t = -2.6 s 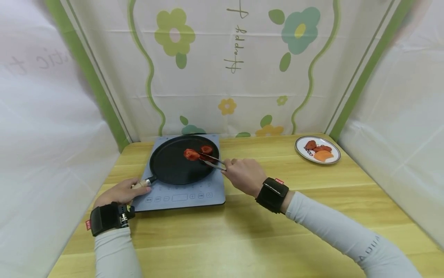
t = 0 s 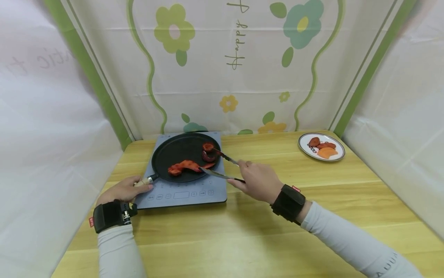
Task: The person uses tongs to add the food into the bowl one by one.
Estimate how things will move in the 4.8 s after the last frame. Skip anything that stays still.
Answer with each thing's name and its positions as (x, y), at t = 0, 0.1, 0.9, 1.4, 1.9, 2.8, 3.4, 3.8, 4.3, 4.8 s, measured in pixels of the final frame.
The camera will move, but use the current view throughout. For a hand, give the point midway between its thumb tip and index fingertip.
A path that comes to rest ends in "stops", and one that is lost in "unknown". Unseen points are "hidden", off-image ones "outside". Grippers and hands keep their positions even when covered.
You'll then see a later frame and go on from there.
metal tongs: (225, 168) (226, 168) (243, 169) (253, 170) (263, 172) (283, 173) (300, 169) (309, 167) (318, 166) (328, 166)
right hand: (235, 176) (237, 176) (254, 178) (263, 180) (274, 181) (294, 182) (311, 183) (320, 182) (329, 181) (337, 178)

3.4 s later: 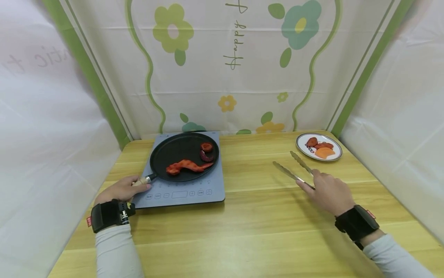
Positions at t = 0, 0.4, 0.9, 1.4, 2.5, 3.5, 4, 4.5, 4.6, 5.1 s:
metal tongs: (298, 169) (307, 167) (316, 166) (326, 166) (333, 160) (333, 157) (331, 156) stops
right hand: (309, 182) (317, 181) (326, 181) (334, 177) (341, 172) (340, 167) unknown

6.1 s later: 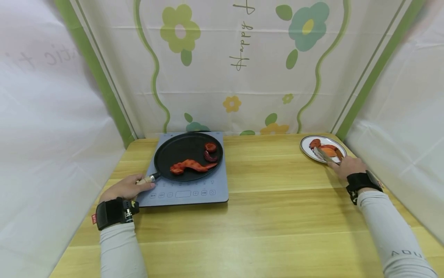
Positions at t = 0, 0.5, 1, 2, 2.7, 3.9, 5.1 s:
metal tongs: (332, 157) (331, 154) (328, 153) (318, 147) (308, 143) (299, 141) (279, 149)
orange food slice: (329, 152) (327, 149) (323, 147) (314, 141) (304, 138) (294, 135) (272, 141)
right hand: (341, 169) (337, 167) (335, 164) (326, 156) (316, 155) (307, 151) (286, 161)

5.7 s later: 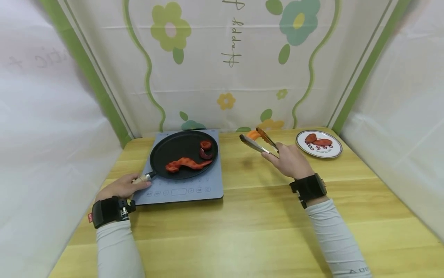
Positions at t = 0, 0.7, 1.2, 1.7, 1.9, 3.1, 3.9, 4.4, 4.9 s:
metal tongs: (263, 144) (252, 145) (245, 144) (236, 145) (232, 145) (207, 147) (197, 151) stops
orange food slice: (253, 135) (242, 137) (234, 136) (225, 135) (221, 136) (197, 141) (188, 147) stops
right hand: (270, 154) (260, 156) (252, 155) (242, 154) (238, 153) (212, 154) (204, 157) stops

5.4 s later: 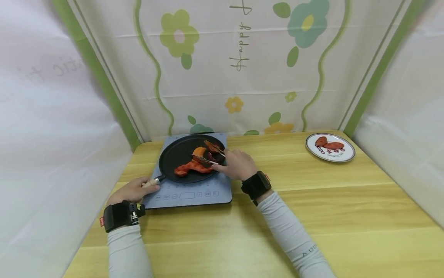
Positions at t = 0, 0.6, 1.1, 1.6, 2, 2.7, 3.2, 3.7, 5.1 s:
metal tongs: (210, 155) (224, 152) (234, 149) (240, 147) (244, 144) (252, 138) (258, 137) (265, 136) (295, 141)
right hand: (218, 160) (231, 158) (241, 155) (247, 152) (251, 149) (259, 144) (265, 143) (271, 141) (298, 150)

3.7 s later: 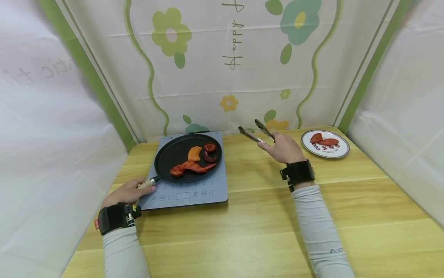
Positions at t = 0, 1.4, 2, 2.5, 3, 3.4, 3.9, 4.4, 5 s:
metal tongs: (260, 134) (290, 139) (306, 138) (319, 140) (335, 144) (334, 145) (332, 147) stops
right hand: (266, 138) (293, 147) (308, 147) (323, 149) (340, 153) stops

